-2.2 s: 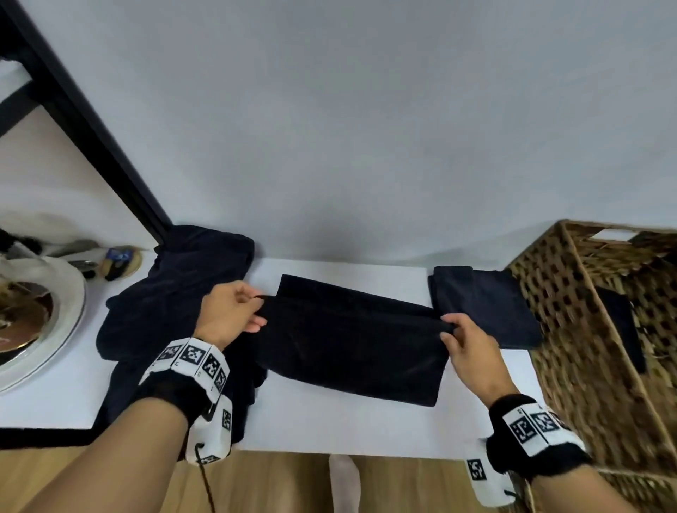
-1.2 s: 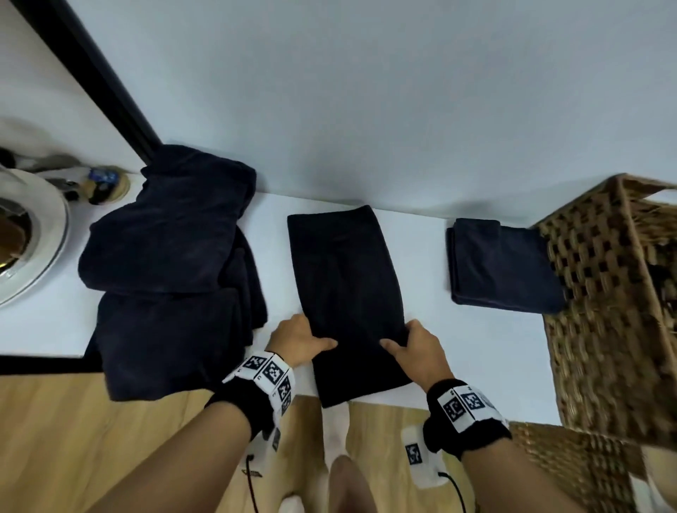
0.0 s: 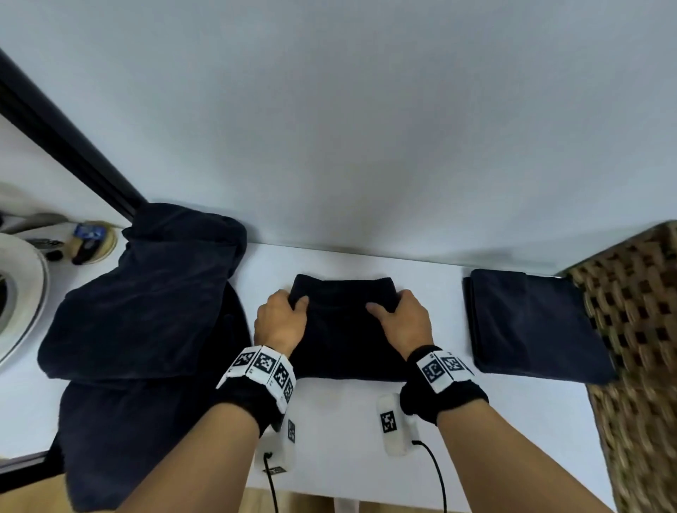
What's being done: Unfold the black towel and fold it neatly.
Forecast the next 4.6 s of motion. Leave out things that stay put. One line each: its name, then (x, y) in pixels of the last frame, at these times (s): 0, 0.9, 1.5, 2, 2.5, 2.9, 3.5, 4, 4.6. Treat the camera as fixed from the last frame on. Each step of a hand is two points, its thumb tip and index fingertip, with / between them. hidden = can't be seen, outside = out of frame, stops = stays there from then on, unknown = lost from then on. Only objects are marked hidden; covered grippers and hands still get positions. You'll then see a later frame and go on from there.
black towel: (345, 328) (354, 337) (563, 298) (541, 321) (539, 355) stops
black towel with white logo: (143, 309) (143, 309) (143, 309) (143, 309) (136, 311) (181, 337) (335, 287) (328, 311) (224, 324)
left hand: (306, 294)/(293, 304) (321, 321)/(295, 303) (492, 271)/(461, 240) (513, 314)/(499, 275) (212, 365)/(194, 337) (59, 265)/(52, 266) (243, 340)/(190, 253) (260, 60)/(243, 138) unknown
right hand: (370, 303)/(392, 303) (392, 306)/(408, 294) (580, 271)/(612, 265) (551, 306)/(545, 283) (229, 347)/(222, 327) (125, 324)/(128, 265) (250, 88)/(268, 152) (359, 144)/(371, 133) (334, 129)/(393, 206)

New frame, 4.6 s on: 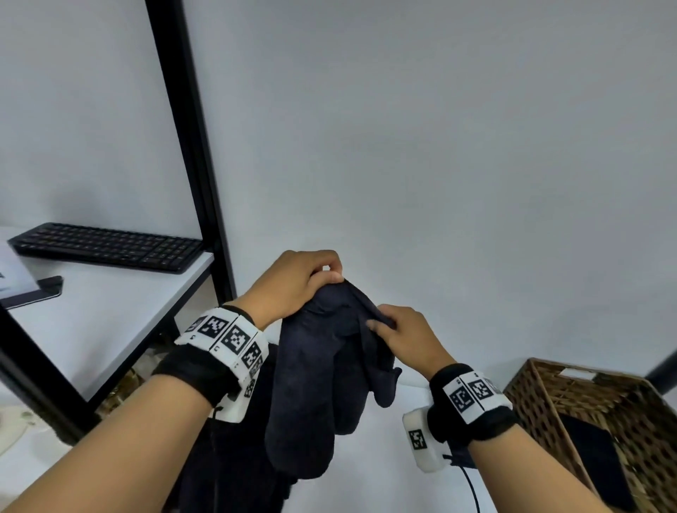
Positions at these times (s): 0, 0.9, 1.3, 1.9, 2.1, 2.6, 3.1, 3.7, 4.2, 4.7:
black towel with white logo: (326, 376) (380, 370) (364, 343) (400, 242) (398, 259) (367, 438) (362, 451) (359, 455) (366, 422) (383, 357)
left hand: (340, 270)/(336, 280) (365, 264)/(368, 266) (325, 247)/(327, 248) (275, 102)/(273, 98) (229, 124)/(235, 124) (285, 351)/(282, 355) (319, 371)/(318, 372) (327, 380)/(326, 378) (317, 350)/(317, 347) (296, 318)/(298, 307)
right hand: (367, 322)/(377, 334) (405, 320)/(433, 325) (462, 305)/(465, 306) (577, 114)/(570, 116) (630, 140)/(623, 144) (480, 387)/(474, 395) (419, 391)/(418, 396) (409, 403)/(410, 404) (435, 377)/(439, 378) (493, 353)/(489, 344)

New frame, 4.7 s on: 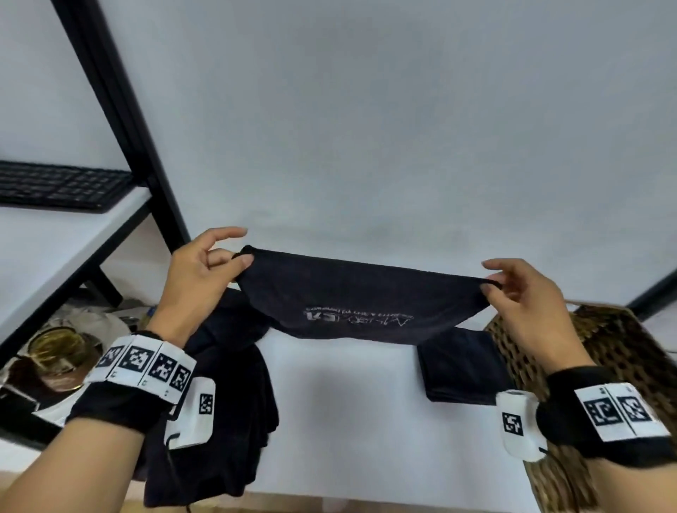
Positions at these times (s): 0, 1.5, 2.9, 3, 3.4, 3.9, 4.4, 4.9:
black towel with white logo: (360, 299) (347, 364) (347, 305) (347, 286) (339, 282) (343, 302) (342, 404) (347, 387)
left hand: (251, 258)/(251, 245) (330, 390)/(327, 378) (331, 311)/(328, 311) (329, 291)/(326, 289) (316, 245)/(315, 247) (315, 269)/(313, 267) (313, 436)/(311, 431) (328, 388)/(306, 385)
right hand: (485, 288)/(481, 278) (390, 363)/(379, 351) (383, 324)/(390, 327) (386, 302)/(389, 299) (406, 256)/(404, 250) (398, 271)/(396, 269) (386, 432)/(390, 435) (369, 383)/(382, 374)

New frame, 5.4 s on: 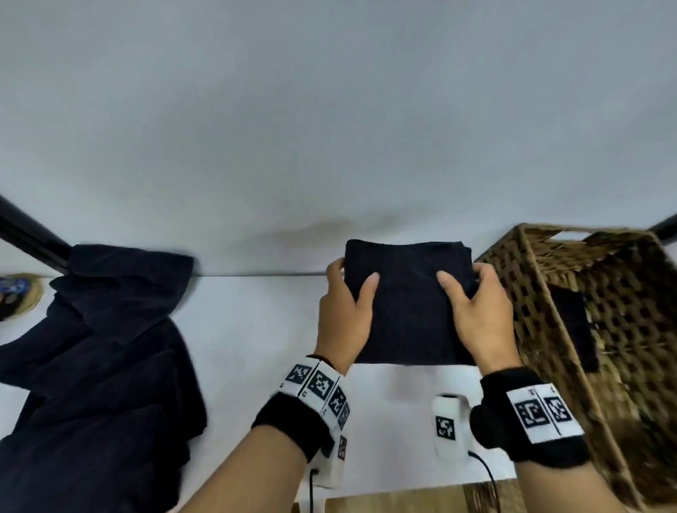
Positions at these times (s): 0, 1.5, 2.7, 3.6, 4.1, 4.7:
black towel with white logo: (410, 303) (448, 311) stops
black towel with white logo: (85, 465) (85, 448) (235, 461) outside (237, 207) hidden
left hand: (366, 278)/(346, 263) outside (26, 217)/(5, 268) unknown
right hand: (435, 274)/(451, 271) (109, 454)/(116, 465) (138, 304)/(192, 276) unknown

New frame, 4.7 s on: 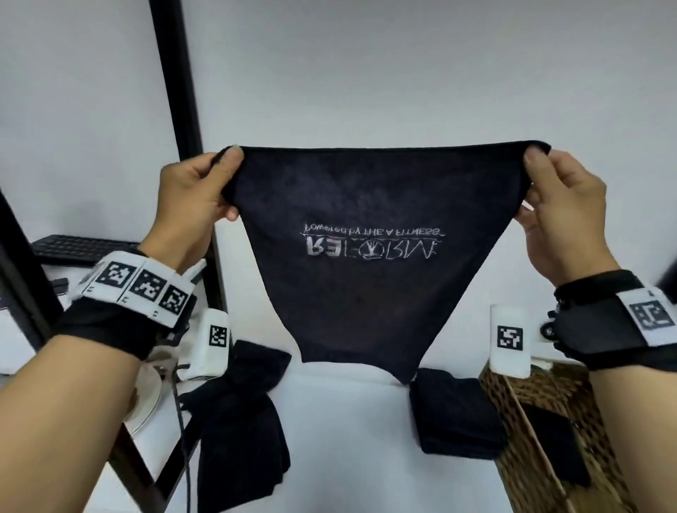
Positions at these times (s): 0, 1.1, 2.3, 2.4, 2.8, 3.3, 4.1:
black towel with white logo: (372, 254) (342, 458) (343, 320) (340, 343) (346, 347) (343, 420) (344, 444)
left hand: (241, 148)/(248, 173) (306, 398)/(301, 403) (264, 281)/(260, 269) (267, 293)/(260, 287) (271, 315)/(268, 313) (271, 407)/(268, 404) (318, 436)/(329, 420)
right hand: (525, 150)/(523, 167) (396, 411)/(402, 414) (438, 290)/(441, 288) (437, 301)/(438, 291) (433, 321)/(427, 315) (424, 436)/(413, 428) (385, 442)/(385, 440)

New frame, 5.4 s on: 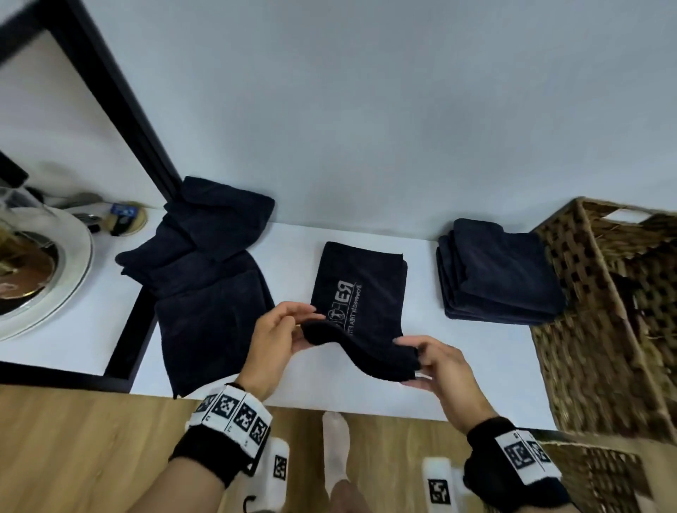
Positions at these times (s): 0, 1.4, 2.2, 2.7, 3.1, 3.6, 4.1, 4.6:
black towel with white logo: (360, 310) (495, 268) (504, 274) stops
black towel with white logo: (209, 330) (209, 330) (217, 318) (219, 301) (250, 160) (370, 213) (464, 183) (394, 132)
left hand: (300, 327)/(313, 313) (503, 260)/(486, 229) (251, 341)/(238, 322) (216, 219)/(199, 216) (259, 30)/outside outside outside outside
right hand: (421, 362)/(394, 346) (505, 239)/(510, 232) (258, 338)/(263, 319) (213, 265)/(228, 231) (300, 31)/(271, 40) outside/(533, 15) outside outside

